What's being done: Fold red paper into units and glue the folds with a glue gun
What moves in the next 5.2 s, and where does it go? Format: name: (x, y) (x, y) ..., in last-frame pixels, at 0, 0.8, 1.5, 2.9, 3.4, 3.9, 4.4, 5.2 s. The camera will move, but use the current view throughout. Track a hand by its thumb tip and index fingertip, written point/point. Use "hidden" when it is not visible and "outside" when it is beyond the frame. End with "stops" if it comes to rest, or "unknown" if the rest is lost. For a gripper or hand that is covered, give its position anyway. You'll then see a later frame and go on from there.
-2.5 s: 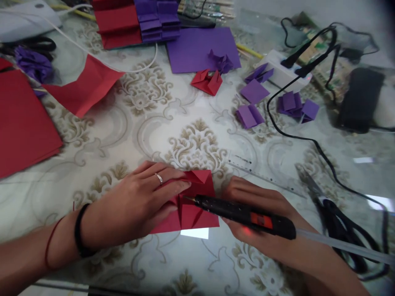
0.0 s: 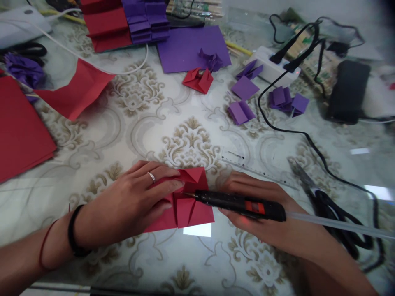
black hot glue gun: (241, 205) (244, 200) (240, 196) hidden (245, 203) (243, 203) (246, 202) (261, 192)
folded red paper unit: (180, 199) (180, 199) (178, 208) (178, 208) (181, 200) stops
left hand: (171, 199)/(184, 187) (170, 200)/(186, 188) (326, 194)/(322, 198) (262, 221)/(267, 204) (182, 192)/(193, 189) (179, 185)/(190, 187) (178, 181)/(187, 183) (178, 180)/(184, 181)
right hand: (223, 201)/(236, 214) (231, 201)/(245, 213) (222, 199)/(224, 199) unknown

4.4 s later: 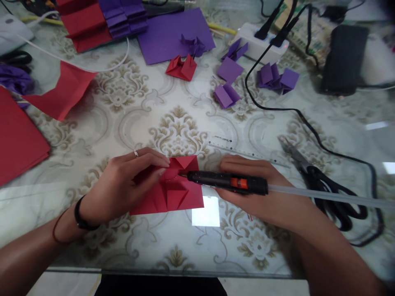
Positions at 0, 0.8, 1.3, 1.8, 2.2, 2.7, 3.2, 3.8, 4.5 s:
black hot glue gun: (228, 182) (241, 171) (242, 170) (237, 182) (254, 154) (247, 140) stops
left hand: (162, 168)/(171, 169) (162, 167)/(168, 168) (162, 165)/(168, 163) (162, 166)/(169, 165) (165, 174)/(169, 177) (166, 177)/(174, 181) (159, 182)/(177, 183) (151, 182)/(179, 184) (150, 184)/(175, 186)
right hand: (220, 183)/(237, 193) (229, 171)/(241, 183) (231, 171)/(241, 182) (242, 176)/(237, 180) (262, 160)/(249, 147) (235, 173)/(207, 161) (218, 187)/(179, 176) (209, 192)/(178, 177) (219, 173)/(192, 162)

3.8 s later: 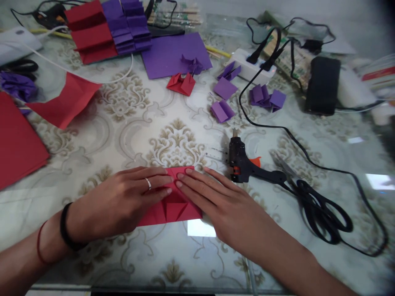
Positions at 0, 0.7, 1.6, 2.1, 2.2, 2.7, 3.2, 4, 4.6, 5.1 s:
black hot glue gun: (243, 164) (243, 164) (243, 164) (243, 164) (243, 164) (243, 164) (244, 163) (245, 163) (248, 163) (251, 163)
folded red paper unit: (169, 197) (171, 197) (170, 197) (170, 197) (169, 197) (169, 194) (157, 184) (155, 185) (154, 183) (158, 182)
left hand: (150, 193)/(178, 196) (150, 194)/(174, 197) (158, 195)/(174, 195) (164, 202)/(174, 196) (168, 210)/(174, 195) (169, 210)/(174, 207) (139, 198)/(150, 205) (137, 203)/(148, 200) (140, 185)/(146, 188) (149, 178)/(152, 185)
right hand: (207, 203)/(177, 188) (217, 185)/(190, 173) (212, 186)/(189, 174) (222, 183)/(195, 167) (220, 184)/(194, 168) (258, 156)/(261, 164) (266, 154)/(265, 168) (255, 172)/(248, 161) unknown

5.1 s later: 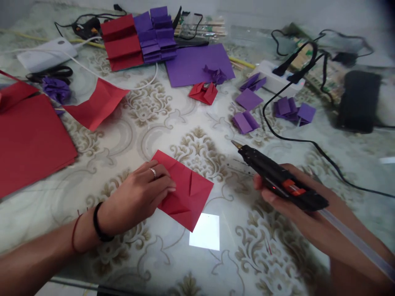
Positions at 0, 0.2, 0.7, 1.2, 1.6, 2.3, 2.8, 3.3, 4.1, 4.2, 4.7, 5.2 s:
black hot glue gun: (281, 179) (274, 183) (254, 185) (250, 184) (260, 182) (233, 215) (223, 217) (222, 217) (233, 224) (234, 225) (242, 228) (244, 236)
left hand: (171, 184)/(173, 192) (169, 179)/(171, 192) (151, 161)/(154, 173) (96, 117)/(86, 138) (120, 132)/(120, 129) (166, 201)/(168, 215) (164, 201)/(163, 214) (165, 202)/(165, 213) stops
right hand: (258, 188)/(258, 185) (247, 191)/(239, 196) (235, 198)/(215, 188) (234, 194)/(216, 192) (242, 191)/(227, 194) (209, 209)/(218, 220) (210, 212)/(216, 223) (211, 212)/(221, 224) (222, 220)/(237, 233) (223, 222)/(238, 234) (227, 223)/(245, 237) (228, 229)/(233, 234)

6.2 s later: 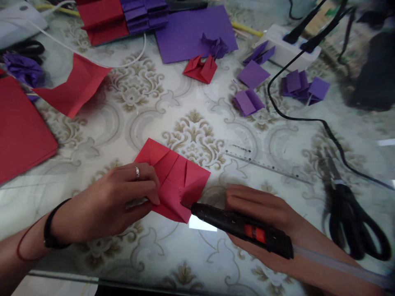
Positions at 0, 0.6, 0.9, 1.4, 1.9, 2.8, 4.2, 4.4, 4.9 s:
black hot glue gun: (242, 229) (245, 235) (247, 238) (246, 232) (242, 226) (241, 226) hidden (283, 188) (274, 169)
left hand: (154, 195)/(154, 206) (155, 196)/(153, 207) (153, 195)/(153, 208) (153, 196)/(154, 207) (152, 194)/(155, 205) (152, 196)/(153, 207) (155, 191)/(176, 198) stops
right hand: (233, 224)/(239, 235) (244, 229)/(251, 242) (245, 235)/(256, 247) (236, 225)/(248, 238) (227, 221)/(239, 230) (229, 218)/(232, 232) unknown

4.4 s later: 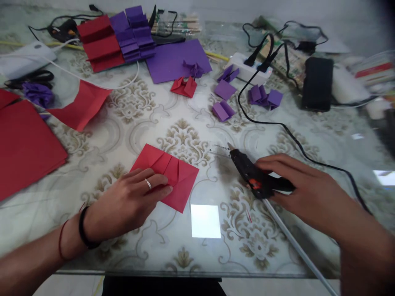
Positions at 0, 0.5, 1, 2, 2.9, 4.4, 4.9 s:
black hot glue gun: (256, 176) (248, 162) stops
folded red paper unit: (164, 176) (164, 176) (164, 174) (163, 176) (162, 176) (163, 186) (168, 192)
left hand: (156, 189)/(172, 192) (156, 193)/(172, 192) (160, 194)/(166, 191) (159, 195)/(166, 189) (157, 197)/(166, 190) (147, 185)/(156, 185) (145, 207)/(149, 211)
right hand: (261, 180)/(250, 173) (254, 183)/(234, 169) (195, 207)/(173, 187) (198, 231)/(172, 206) (192, 223)/(171, 200) (176, 201)/(174, 194) (197, 198)/(187, 208)

